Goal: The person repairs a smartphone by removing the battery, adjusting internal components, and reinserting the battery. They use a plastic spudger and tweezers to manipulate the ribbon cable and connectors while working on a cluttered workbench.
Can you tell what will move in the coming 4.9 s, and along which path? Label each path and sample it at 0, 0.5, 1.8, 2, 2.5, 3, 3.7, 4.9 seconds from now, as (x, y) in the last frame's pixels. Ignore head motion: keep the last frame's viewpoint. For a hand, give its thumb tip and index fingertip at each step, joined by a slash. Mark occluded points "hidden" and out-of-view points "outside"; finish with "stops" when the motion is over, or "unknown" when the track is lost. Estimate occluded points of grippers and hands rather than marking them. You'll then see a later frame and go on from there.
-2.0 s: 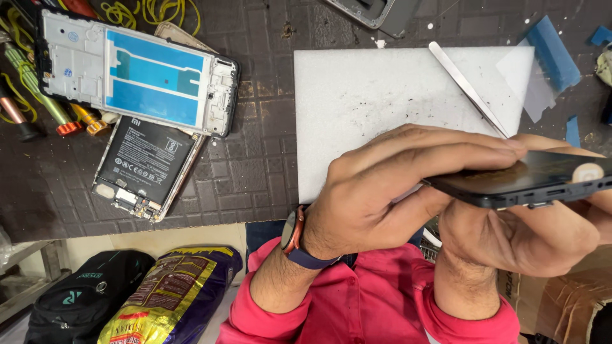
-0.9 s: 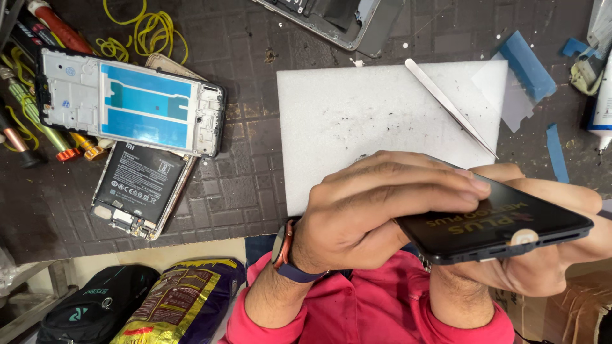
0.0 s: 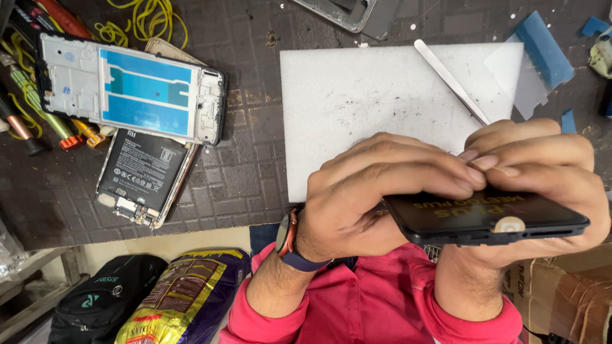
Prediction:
black smartphone with open back: (483, 212) (493, 202) (408, 123) (413, 116) (412, 111) (381, 111) (374, 120) (360, 158)
white Vivo battery with green sticker: hidden hidden (379, 160) (384, 161) (390, 160) (421, 193) (480, 89) (495, 88)
left hand: (448, 210)/(456, 180) (445, 197)/(452, 165) (335, 116)/(413, 106) (358, 117)/(415, 113) (356, 118)/(420, 109) (304, 91)/(398, 57) (350, 134)/(391, 60) (261, 175)/(407, 80)
right hand: (496, 218)/(504, 165) (504, 183)/(516, 148) (418, 133)/(408, 137) (433, 134)/(416, 130) (394, 158)/(422, 122) (454, 200)/(501, 170) (523, 55)/(553, 14) (409, 175)/(440, 156)

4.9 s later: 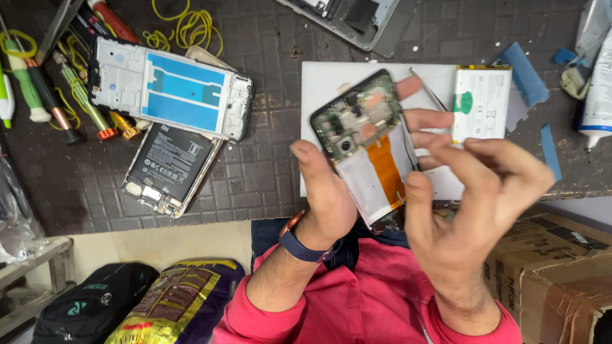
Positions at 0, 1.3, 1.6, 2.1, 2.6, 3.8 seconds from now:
black smartphone with open back: (371, 148) (393, 152) (395, 154) (396, 152) (397, 155) (413, 177)
left hand: (295, 151)/(408, 92) (336, 140)/(417, 133) (336, 151)/(419, 131) (339, 142)/(418, 136) (343, 147)/(421, 138) (382, 198)/(433, 164)
right hand: (410, 167)/(435, 150) (393, 164)/(407, 163) (394, 169)/(417, 164) (389, 171)/(414, 164) (396, 171)/(414, 173) (417, 185)/(429, 183)

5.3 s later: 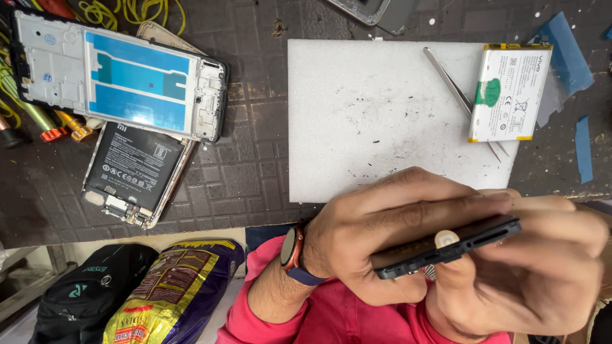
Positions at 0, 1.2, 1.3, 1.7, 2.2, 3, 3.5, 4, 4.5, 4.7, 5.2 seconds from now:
black smartphone with open back: (447, 249) (446, 226) (445, 223) (442, 223) (441, 213) (429, 195) (432, 224) (437, 275) (436, 248) (422, 208) (387, 203)
left hand: (454, 261)/(491, 195) (435, 242)/(473, 190) (434, 239)/(472, 190) (430, 233)/(465, 192) (432, 223)/(466, 187) (393, 236)/(460, 169) (394, 250)/(471, 190) (429, 277)/(490, 226) (419, 255)/(476, 207) (407, 268)/(452, 164) (338, 253)/(380, 131)
right hand: (435, 246)/(492, 228) (443, 231)/(509, 186) (441, 229)/(508, 185) (442, 224)/(501, 186) (443, 209)/(504, 174) (411, 212)/(440, 208) (412, 235)/(447, 226) (421, 255)/(457, 260) (416, 260)/(443, 254) (403, 232)/(441, 222) (383, 241)/(419, 201)

